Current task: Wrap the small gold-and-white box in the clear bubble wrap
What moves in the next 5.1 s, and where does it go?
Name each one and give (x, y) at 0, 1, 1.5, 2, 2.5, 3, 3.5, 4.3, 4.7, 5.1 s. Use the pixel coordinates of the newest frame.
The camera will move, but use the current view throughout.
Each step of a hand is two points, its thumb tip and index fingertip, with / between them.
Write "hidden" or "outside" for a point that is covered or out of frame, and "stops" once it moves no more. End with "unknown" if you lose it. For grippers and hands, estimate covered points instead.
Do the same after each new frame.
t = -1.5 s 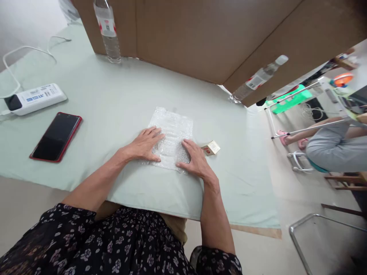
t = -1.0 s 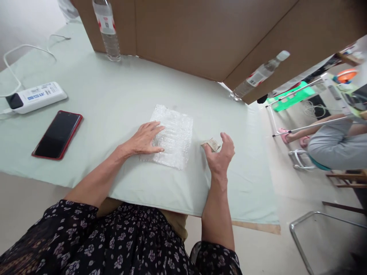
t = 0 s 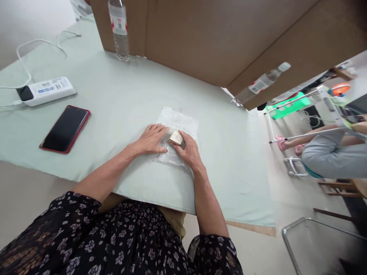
clear bubble wrap sheet: (177, 136) (176, 137) (174, 138) (175, 136) (174, 137) (175, 138) (175, 138) (175, 137) (177, 133) (177, 127)
left hand: (166, 150)/(171, 130) (166, 150)/(170, 131) (163, 142)/(167, 128) (163, 140)/(168, 131) (163, 146)/(169, 131) (163, 147)/(171, 132) (163, 147)/(171, 133) (162, 145)/(170, 131) (171, 142)/(172, 133) (173, 138)/(169, 138)
right hand: (173, 145)/(176, 131) (174, 144)/(177, 130) (190, 152)/(190, 144) (175, 161)/(171, 155) (177, 144)/(178, 132) (179, 144)/(175, 133) (180, 145)/(176, 133) (171, 169)/(168, 159) (178, 154)/(173, 152) (182, 135)/(181, 137)

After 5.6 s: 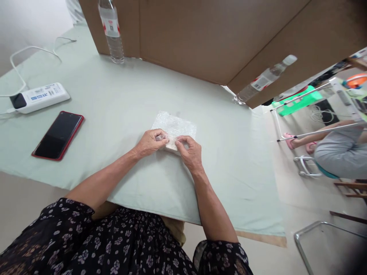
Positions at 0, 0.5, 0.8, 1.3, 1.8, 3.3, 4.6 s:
left hand: (168, 140)/(165, 141) (168, 142)/(165, 142) (168, 142)/(164, 141) (168, 142)/(165, 142) (168, 141)/(163, 141) (157, 141)/(151, 141) (167, 146)/(170, 143)
right hand: (177, 141)/(176, 142) (176, 143)/(175, 143) (176, 142)/(175, 143) (178, 141)/(178, 144) (164, 148)/(165, 146) (165, 148)/(164, 145) (177, 147)/(172, 144)

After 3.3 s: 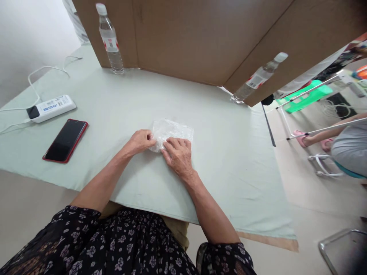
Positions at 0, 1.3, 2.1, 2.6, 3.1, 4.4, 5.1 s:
clear bubble wrap sheet: (171, 135) (176, 136) (179, 139) (177, 138) (173, 137) (173, 140) (175, 140)
left hand: (155, 142)/(149, 143) (164, 146)/(168, 143) (168, 150)/(172, 146) (169, 151)/(172, 148) (170, 151)/(172, 150) (171, 152)/(170, 146) (170, 152)/(177, 144)
right hand: (162, 149)/(162, 146) (173, 147)/(169, 144) (185, 148)/(195, 142) (179, 148)/(187, 135) (175, 148)/(179, 135) (182, 150)/(182, 139) (180, 138)/(179, 131)

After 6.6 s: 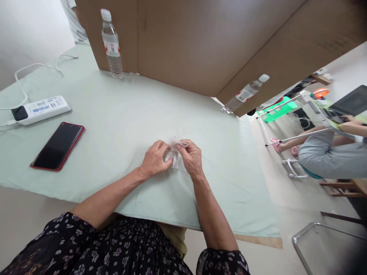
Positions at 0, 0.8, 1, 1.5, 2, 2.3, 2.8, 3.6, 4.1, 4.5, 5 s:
clear bubble wrap sheet: (174, 154) (167, 163) (166, 163) (173, 160) (171, 159) (172, 159) (171, 162) stops
left hand: (169, 157)/(170, 150) (165, 166)/(169, 157) (164, 167)/(169, 156) (170, 160)/(168, 157) (172, 164)/(169, 158) (172, 161)/(168, 158) (173, 164)/(174, 160) (174, 169)/(175, 164) (176, 160)/(171, 162) (177, 159)/(175, 159) (175, 160)/(175, 157)
right hand: (177, 145)/(176, 146) (172, 164)/(167, 163) (172, 164)/(168, 162) (177, 159)/(174, 157) (173, 160)/(172, 153) (171, 165)/(172, 153) (177, 160)/(174, 154) (181, 155)/(179, 157) (176, 157)/(174, 158) stops

